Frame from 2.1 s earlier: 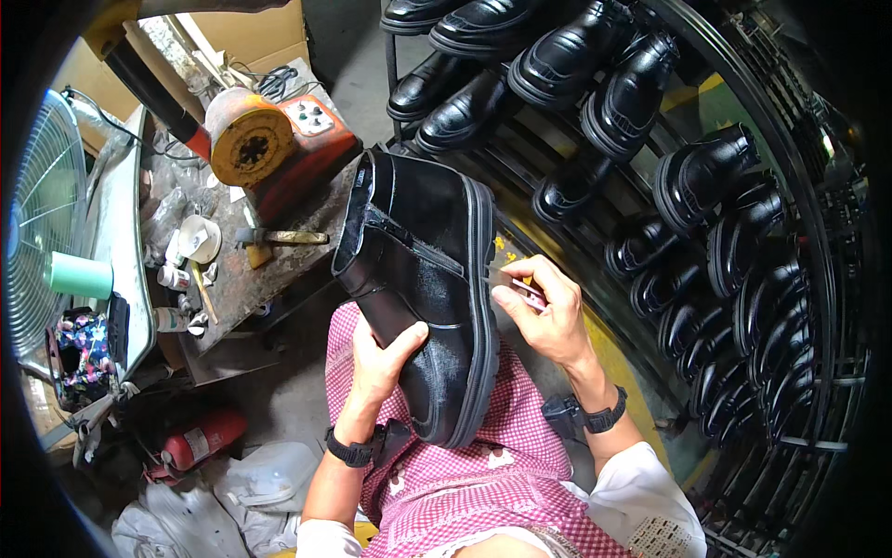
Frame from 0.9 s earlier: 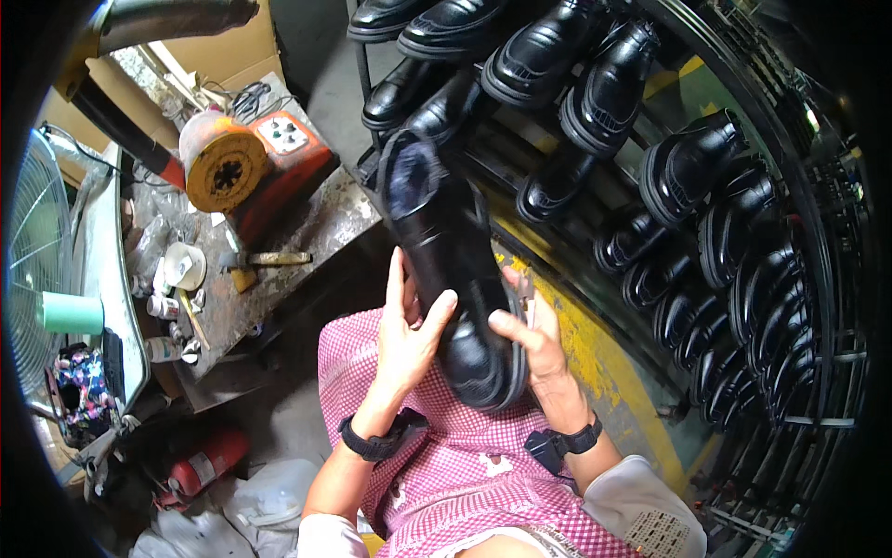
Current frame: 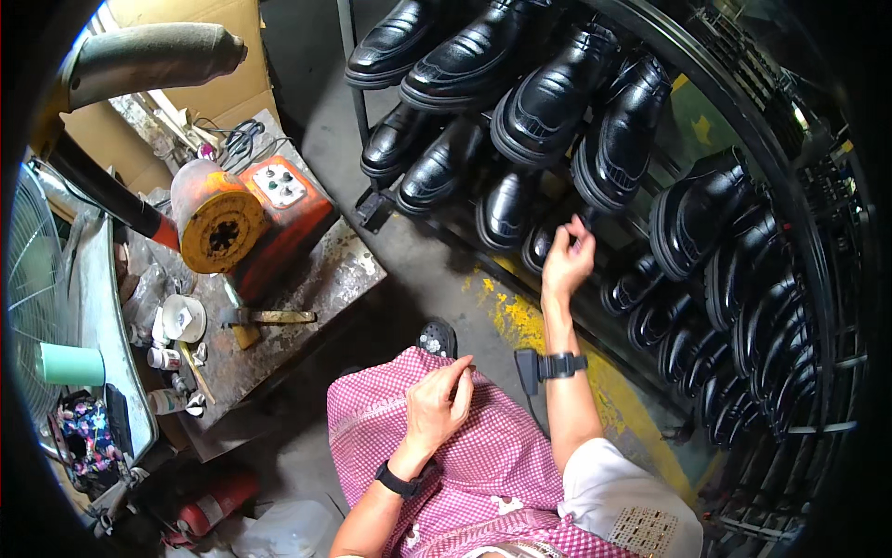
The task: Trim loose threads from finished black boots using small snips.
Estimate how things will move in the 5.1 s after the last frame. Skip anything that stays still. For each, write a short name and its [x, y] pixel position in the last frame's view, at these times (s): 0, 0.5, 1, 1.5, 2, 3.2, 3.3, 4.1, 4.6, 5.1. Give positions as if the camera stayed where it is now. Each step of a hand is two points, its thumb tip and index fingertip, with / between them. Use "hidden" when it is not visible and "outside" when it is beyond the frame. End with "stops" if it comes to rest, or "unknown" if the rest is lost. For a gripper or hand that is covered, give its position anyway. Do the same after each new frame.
black leather ankle boot: [548, 239] [548, 239] [585, 373] [473, 394] [473, 423] [479, 432] [478, 435] [494, 437] [474, 413] [478, 424]
small pink thread snips: [580, 227] hidden hidden hidden [548, 414] [549, 417] [541, 418] [639, 337] [577, 359] [577, 357]
left hand: [465, 375]/[466, 360] [465, 376]/[466, 362] [508, 379]/[484, 345] [415, 392]/[441, 368] [437, 416]/[420, 367] [468, 410]/[415, 371] [472, 412]/[416, 371] [459, 432]/[435, 376] [428, 423]/[433, 384] [439, 434]/[423, 381]
right hand: [560, 225]/[568, 227] [574, 265]/[567, 281] [586, 431]/[553, 424] [584, 399]/[575, 395] [532, 426]/[552, 406] [517, 433]/[536, 393] [513, 422]/[527, 388] [616, 329]/[628, 303] [562, 365]/[587, 350] [561, 364]/[583, 348]

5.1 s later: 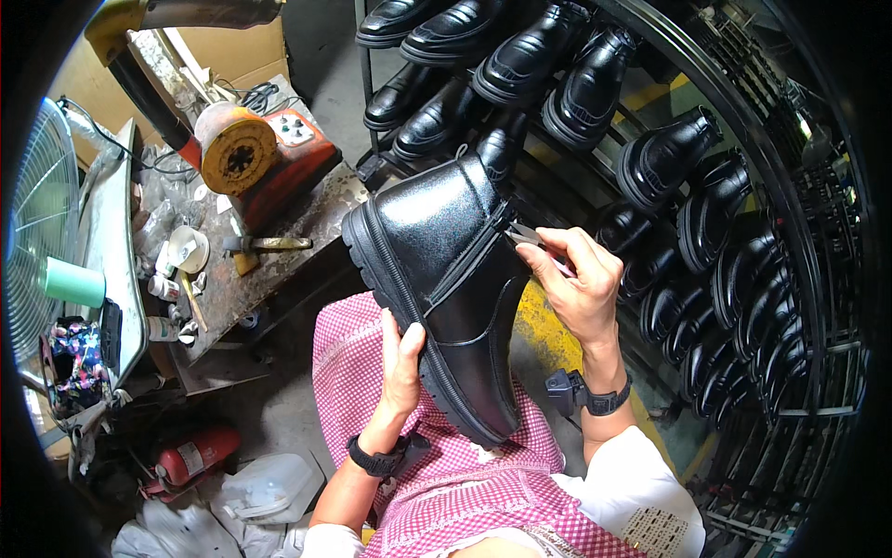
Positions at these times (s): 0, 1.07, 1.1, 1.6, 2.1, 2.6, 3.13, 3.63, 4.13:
black leather ankle boot: [446, 286] [519, 265] [521, 265] [534, 265] [522, 276] [499, 297] [493, 296] [499, 298] [500, 299]
small pink thread snips: [541, 244] [588, 328] [590, 327] [589, 316] [589, 325] [604, 276] [487, 275] [514, 230] [521, 231]
left hand: [415, 328]/[405, 290] [433, 295]/[430, 268] [433, 297]/[433, 271] [438, 302]/[446, 287] [495, 302]/[452, 246] [506, 333]/[472, 269] stops
right hand: [527, 250]/[546, 235] [552, 331]/[567, 302] [556, 329]/[570, 301] [560, 311]/[576, 293] [554, 328]/[571, 303] [592, 287]/[598, 249] [520, 291]/[525, 279] [537, 247]/[547, 238] [542, 247]/[548, 219]

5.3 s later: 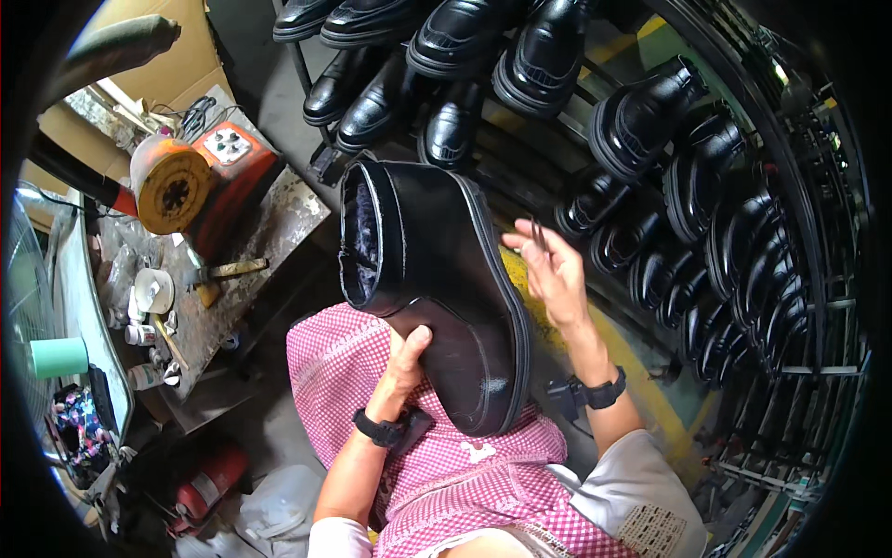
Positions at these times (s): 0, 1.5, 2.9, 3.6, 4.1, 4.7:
black leather ankle boot: [443, 290] [514, 152] stops
black leather ankle boot: [588, 202] [588, 202] [560, 270] [427, 289] [449, 307] [471, 305]
left hand: [427, 333]/[440, 314] [454, 300]/[458, 271] [470, 310]/[450, 265] [436, 325]/[438, 295] [466, 328]/[442, 281] [469, 319]/[452, 272]
right hand: [522, 245]/[525, 219] [541, 166]/[550, 170] [549, 356]/[546, 350] [496, 281]/[501, 249] [502, 277]/[514, 287] [516, 236]/[526, 224]

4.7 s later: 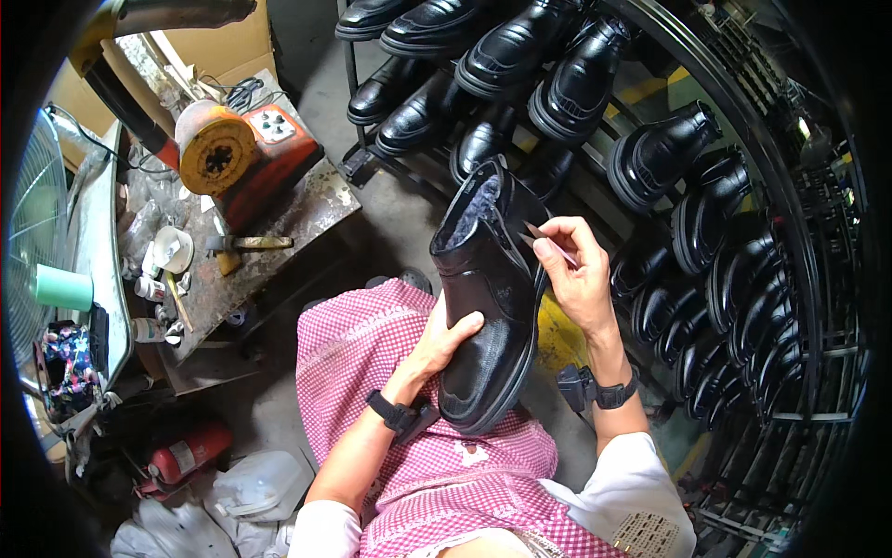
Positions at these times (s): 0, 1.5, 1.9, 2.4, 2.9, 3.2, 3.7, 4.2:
black leather ankle boot: [491, 293] [492, 291] [506, 291] [508, 295] [509, 293] [503, 298] [490, 297] [492, 299]
small pink thread snips: [551, 246] [580, 241] [583, 274] [576, 254] [563, 269] [588, 245] [530, 261] [520, 250]
left hand: [482, 317]/[470, 275] [498, 333]/[469, 272] [508, 334]/[461, 272] [512, 336]/[469, 276] [507, 336]/[465, 275] [504, 337]/[463, 277] [492, 330]/[470, 283] [494, 333]/[474, 287]
right hand: [536, 243]/[545, 234] [582, 240]/[576, 235] [577, 284]/[589, 262] [587, 264]/[607, 261] [583, 265]/[604, 257] [583, 246]/[588, 231] [515, 273]/[530, 249] [523, 252]/[534, 241]

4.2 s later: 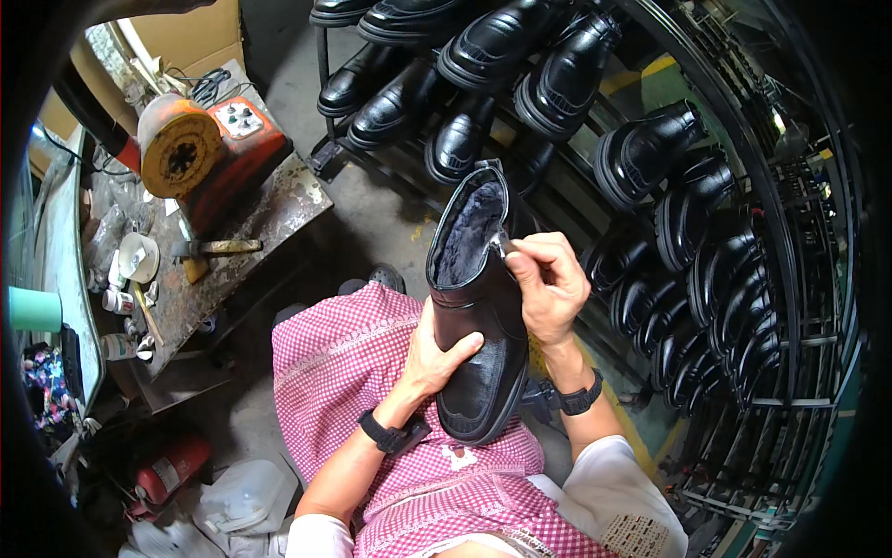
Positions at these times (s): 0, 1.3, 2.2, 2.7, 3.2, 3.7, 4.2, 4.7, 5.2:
black leather ankle boot: [478, 304] [508, 307] [559, 219] [570, 209] stops
small pink thread snips: [507, 252] [544, 335] [534, 240] [528, 201] [526, 188] [526, 183] [500, 182] [528, 174] [521, 180]
left hand: [478, 336]/[454, 288] [488, 331]/[456, 281] [478, 323]/[479, 298] stops
right hand: [510, 254]/[521, 243] [523, 335]/[540, 302] [572, 211]/[573, 210] [516, 203]/[522, 209] [506, 196]/[513, 202] [511, 198]/[517, 200] [504, 198]/[515, 190] [512, 188]/[521, 193] [510, 195]/[523, 196]

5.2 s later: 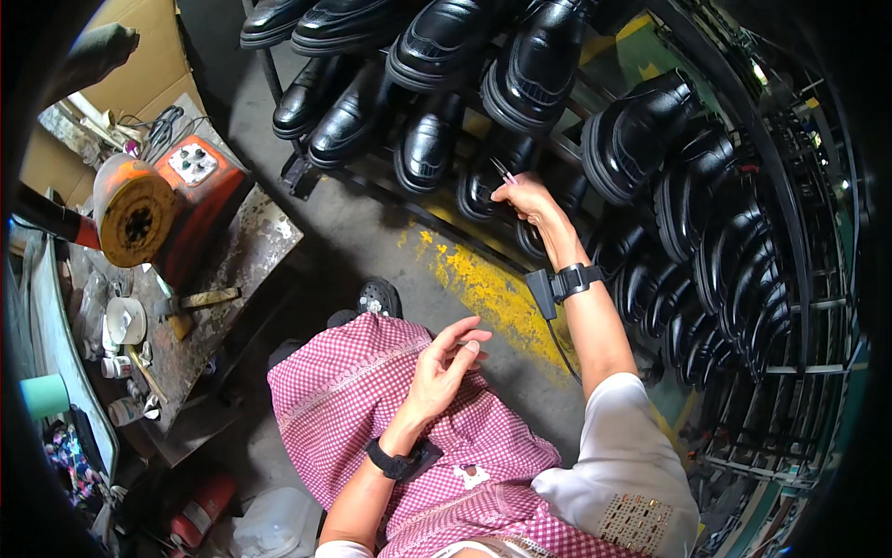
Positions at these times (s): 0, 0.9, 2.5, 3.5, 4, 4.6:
black leather ankle boot: [616, 244] [616, 244] [551, 328] [426, 422] [416, 429] [619, 315]
small pink thread snips: [505, 174] [519, 167] hidden [541, 397] [544, 409] [622, 369]
right hand: [495, 192]/[508, 192] [504, 185]/[519, 189] [566, 407]/[550, 406] [517, 425]/[516, 381] [514, 442]/[526, 381] [607, 364]/[603, 356]

